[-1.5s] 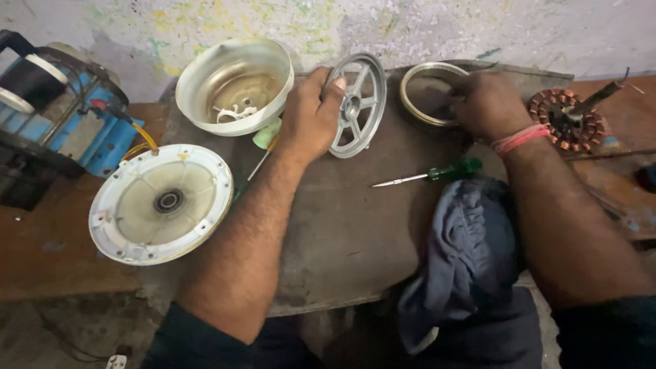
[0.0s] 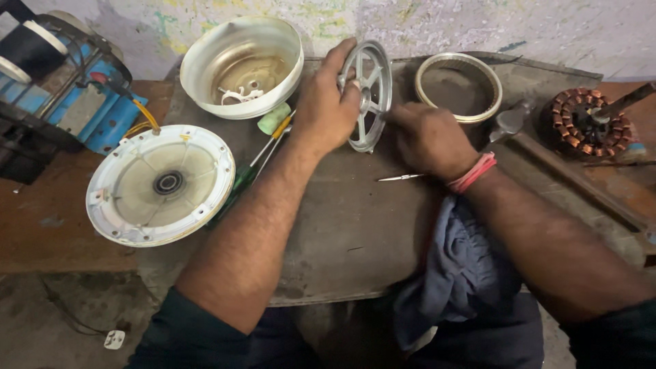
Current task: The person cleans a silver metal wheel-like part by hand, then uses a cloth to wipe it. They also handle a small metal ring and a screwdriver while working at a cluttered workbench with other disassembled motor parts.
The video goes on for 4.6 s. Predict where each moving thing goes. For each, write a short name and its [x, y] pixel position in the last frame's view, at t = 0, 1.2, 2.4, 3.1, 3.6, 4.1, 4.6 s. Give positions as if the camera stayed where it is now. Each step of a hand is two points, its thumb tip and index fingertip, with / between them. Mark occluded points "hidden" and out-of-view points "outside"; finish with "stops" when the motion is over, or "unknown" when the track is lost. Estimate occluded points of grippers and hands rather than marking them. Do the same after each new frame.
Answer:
dark sandpaper strip: [390, 119] [387, 141] [387, 129] [383, 140] stops
left hand: [353, 86]/[348, 40] [352, 84]/[339, 38] [349, 87]/[337, 33] [349, 84]/[334, 33] [352, 86]/[338, 34] [352, 92]/[339, 44] [353, 94]/[338, 45]
right hand: [401, 132]/[389, 117] [385, 110]/[389, 94] [383, 96]/[383, 90] [385, 111]/[388, 106] [387, 117]/[389, 113] [388, 108]/[389, 105] [383, 107]/[386, 101]

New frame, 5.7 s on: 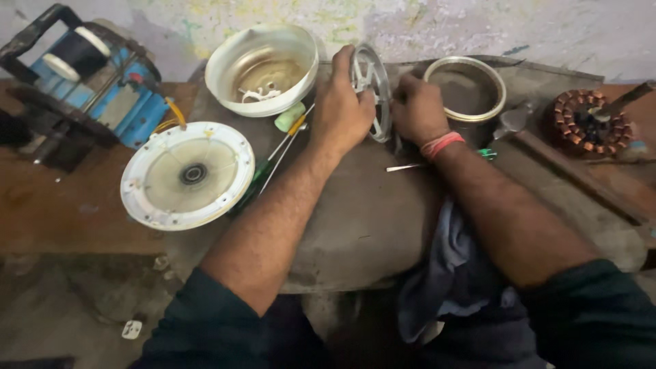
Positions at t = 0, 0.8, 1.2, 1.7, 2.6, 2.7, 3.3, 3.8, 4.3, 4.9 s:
silver spoked metal wheel: [372, 93] [370, 111] [370, 111] [377, 110] [384, 104] [382, 98] [380, 105] [382, 110] [383, 110] [379, 103]
dark sandpaper strip: [396, 133] [403, 135] [401, 146] [404, 148] [410, 148] [406, 147] [407, 148] [406, 148] [402, 152] [432, 132]
left hand: [366, 87]/[347, 40] [355, 90]/[365, 85] [355, 100]/[358, 71] [365, 102]/[351, 50] [373, 107]/[360, 47] [374, 108]/[357, 48] [367, 94]/[362, 70] [368, 102]/[357, 57] [372, 102]/[356, 56] [363, 102]/[353, 58]
right hand: [393, 98]/[398, 93] [402, 97]/[407, 84] [404, 109]/[409, 104] [405, 117]/[408, 108] [411, 121]/[411, 115] [410, 112]/[410, 102] [405, 115]/[406, 101] [407, 109]/[410, 106] [407, 122]/[409, 115] [442, 109]/[434, 102]

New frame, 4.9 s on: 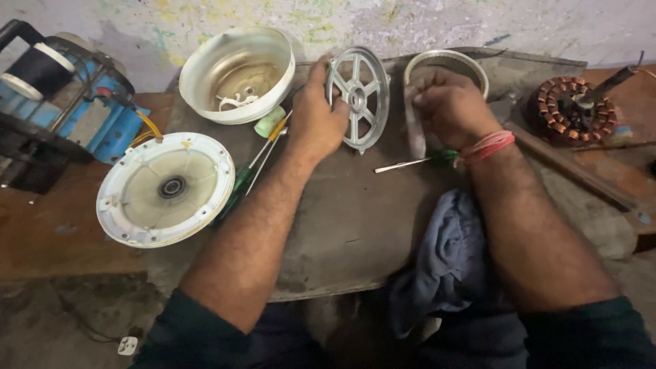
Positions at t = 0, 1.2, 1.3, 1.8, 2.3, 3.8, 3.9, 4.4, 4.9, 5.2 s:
dark sandpaper strip: [414, 125] [384, 123] hidden hidden hidden [355, 143] [354, 142] [352, 140] [350, 137] [349, 135]
left hand: [342, 98]/[328, 54] [332, 84]/[323, 55] [329, 89]/[323, 61] [329, 87]/[319, 58] [330, 87]/[322, 58] [334, 95]/[329, 72] [333, 96]/[328, 73] [333, 95]/[326, 73] [333, 97]/[328, 77] [335, 93]/[322, 68]
right hand: [422, 101]/[414, 94] [389, 125]/[383, 119] [389, 120]/[387, 117] [392, 127]/[385, 120] [386, 134]/[383, 128] [364, 149]/[361, 140] [382, 142]/[374, 135] [378, 141]/[374, 135] [375, 145]/[370, 133] [352, 150]/[355, 141]

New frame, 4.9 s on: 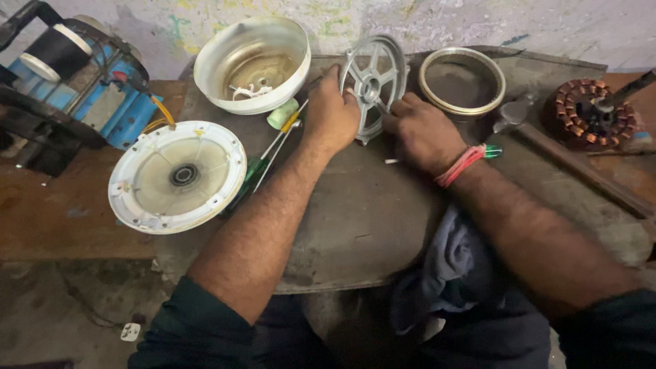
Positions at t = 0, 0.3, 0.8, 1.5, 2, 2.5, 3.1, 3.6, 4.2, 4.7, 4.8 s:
left hand: [347, 92]/[344, 71] [350, 87]/[339, 61] [350, 91]/[343, 63] [351, 91]/[351, 77] [351, 90]/[344, 67] [351, 91]/[349, 73] [371, 65]/[347, 24] [352, 55]/[342, 55] [355, 78]/[345, 71] [355, 87]/[345, 70] [354, 85]/[349, 79]
right hand: [388, 141]/[384, 129] [365, 146]/[368, 137] [370, 145]/[369, 136] [395, 144]/[388, 132] [392, 151]/[389, 136] [389, 139]/[384, 130] [389, 146]/[383, 136] [402, 121]/[397, 115] [374, 150]/[370, 144] [363, 150]/[369, 143] [372, 147]/[374, 142]

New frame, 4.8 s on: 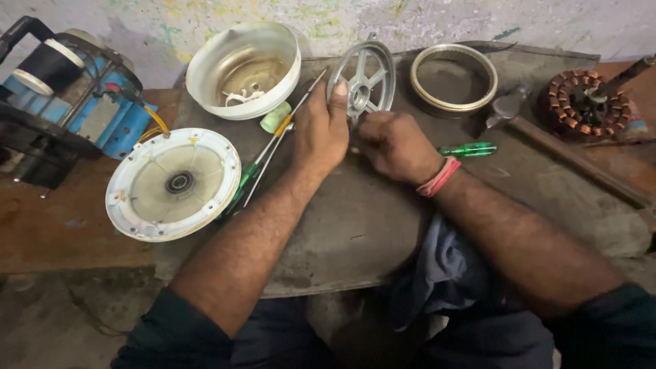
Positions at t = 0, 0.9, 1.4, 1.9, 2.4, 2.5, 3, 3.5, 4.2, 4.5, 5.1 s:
silver spoked metal wheel: [362, 92] [360, 90] [359, 92] [360, 92] [352, 94] [354, 94] [367, 116] stops
dark blue cloth: [444, 270] [444, 270] [444, 270] [444, 270] [444, 270] [444, 270] [444, 270] [444, 270] [371, 326] [365, 328] [357, 323]
dark sandpaper strip: hidden hidden hidden hidden [372, 124] [409, 110] [419, 104] [426, 95] [408, 106] stops
left hand: [344, 86]/[339, 81] [340, 85]/[336, 86] [338, 91]/[336, 93] [340, 89]/[332, 83] [332, 83]/[338, 93] [325, 80]/[338, 93] [336, 96]/[347, 110] [342, 94]/[351, 103] [345, 103]/[345, 105] [344, 106]/[343, 103] [345, 108]/[344, 99]
right hand: [365, 147]/[367, 142] [362, 146]/[356, 135] [358, 150]/[352, 139] [365, 147]/[357, 138] [383, 125]/[381, 116] [409, 88]/[409, 85] [425, 76]/[426, 72] [448, 50]/[487, 9] [396, 328]/[394, 309] [383, 308]/[384, 293] [428, 316]/[430, 294]

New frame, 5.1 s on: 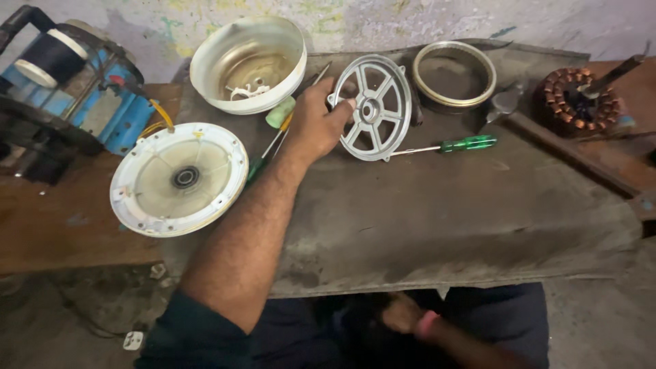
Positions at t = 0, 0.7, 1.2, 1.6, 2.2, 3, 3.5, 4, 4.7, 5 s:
silver spoked metal wheel: [370, 109] [372, 109] [371, 103] [376, 103] [409, 64] [403, 74] [383, 100] [386, 94] [388, 102] [381, 108]
dark blue cloth: [359, 320] [389, 282] [440, 217] [435, 222] [424, 205] [422, 206] [424, 216] [421, 220] [426, 223] [433, 215]
left hand: [352, 102]/[351, 93] [351, 103]/[350, 91] [351, 106]/[352, 86] [353, 98]/[358, 77] [375, 114]/[370, 61] [390, 117]/[375, 64] [341, 77]/[360, 73] [355, 96]/[368, 52] [356, 123]/[391, 77] [351, 88]/[381, 89]
right hand: [428, 312]/[430, 290] [519, 195]/[564, 146] [369, 158]/[370, 95] [395, 150]/[373, 107] [414, 83]/[418, 65] [408, 84]/[415, 67] [384, 124]/[374, 108] [395, 115]/[403, 95] [397, 123]/[401, 98] [381, 126]/[386, 112]

